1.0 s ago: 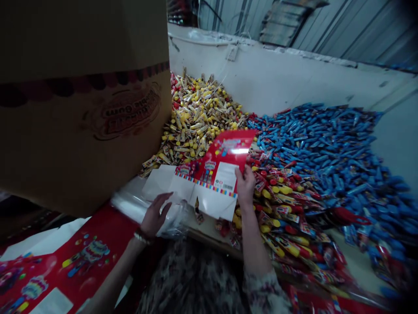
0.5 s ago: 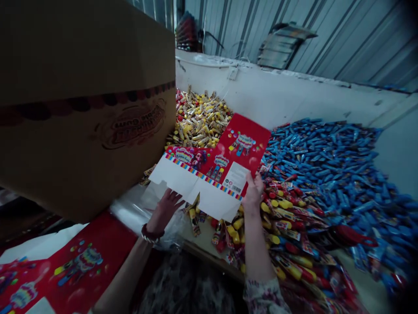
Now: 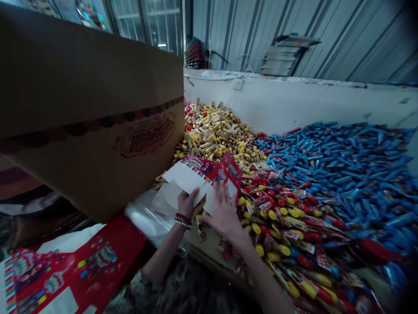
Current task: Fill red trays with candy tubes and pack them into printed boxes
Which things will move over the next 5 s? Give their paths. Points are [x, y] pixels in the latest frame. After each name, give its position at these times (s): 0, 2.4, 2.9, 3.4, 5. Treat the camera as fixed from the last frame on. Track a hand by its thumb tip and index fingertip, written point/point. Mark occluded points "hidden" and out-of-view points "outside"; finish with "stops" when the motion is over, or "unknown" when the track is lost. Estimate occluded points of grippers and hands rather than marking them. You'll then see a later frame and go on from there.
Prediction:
red printed candy box: [204, 181] [178, 304] [168, 313] [193, 293] [203, 249]
left hand: [199, 189]/[196, 188] [181, 284]/[198, 273] [184, 262]/[193, 261] [191, 269]/[199, 246] [189, 229]/[194, 222]
right hand: [207, 205]/[219, 182] [223, 269]/[211, 269] [209, 269]/[204, 279] [242, 253]/[232, 258] [212, 291]/[204, 275]

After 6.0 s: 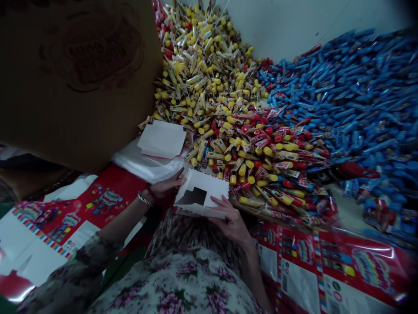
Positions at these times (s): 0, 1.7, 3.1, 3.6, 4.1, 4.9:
red printed candy box: [201, 194] [206, 196] hidden [188, 153] [215, 159] [215, 147]
left hand: [188, 181]/[189, 168] [200, 179]/[200, 181] unknown
right hand: [209, 218]/[204, 212] [206, 213]/[206, 195] [202, 186]/[203, 172] [219, 155]/[216, 148] [245, 119]/[241, 118] [242, 157]/[238, 151]

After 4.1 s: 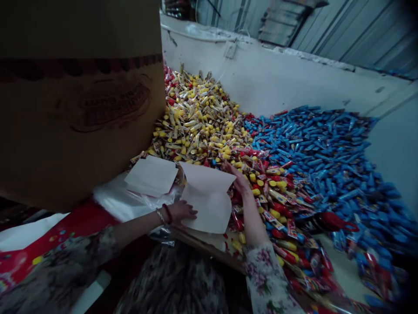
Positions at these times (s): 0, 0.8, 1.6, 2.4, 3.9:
red tray with white underside: [152, 175] hidden [202, 196] [205, 208] [210, 217]
right hand: [234, 165]/[231, 163] [231, 208]/[228, 199] [221, 202]/[242, 186] [219, 200]/[223, 189] [223, 206]/[221, 201]

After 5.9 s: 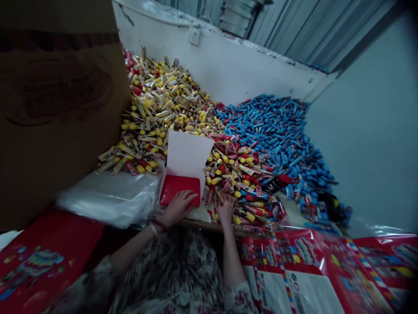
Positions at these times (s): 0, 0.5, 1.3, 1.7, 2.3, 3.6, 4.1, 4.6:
red candy tube: hidden hidden hidden [211, 183] [163, 171] [165, 177] [171, 175] [168, 169]
red candy tube: hidden hidden hidden [230, 202] [197, 175] [178, 172] [180, 168] [181, 167]
left hand: [192, 203]/[197, 197] [208, 200]/[216, 192] [215, 190]/[218, 186] [223, 185]/[224, 183] [165, 172]/[165, 167] [163, 177]/[166, 174] [171, 177]/[173, 172] [167, 163]/[167, 161]
right hand: [219, 197]/[219, 192] [232, 194]/[231, 192] [218, 209]/[217, 204] [228, 206]/[228, 205] [199, 182]/[196, 177] [184, 176]/[176, 173] [180, 177]/[174, 173] [227, 190]/[226, 188]

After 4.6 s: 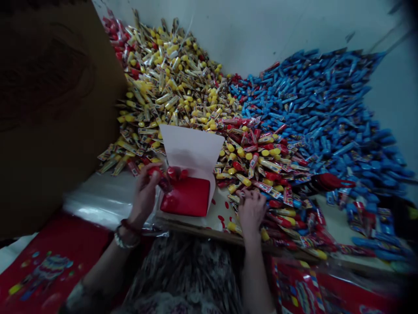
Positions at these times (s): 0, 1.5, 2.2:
red candy tube: [160, 178] hidden [170, 171]
red candy tube: [243, 194] [193, 191] [177, 176]
right hand: [242, 196]/[241, 191] [193, 195]/[196, 188] [177, 182]/[180, 178]

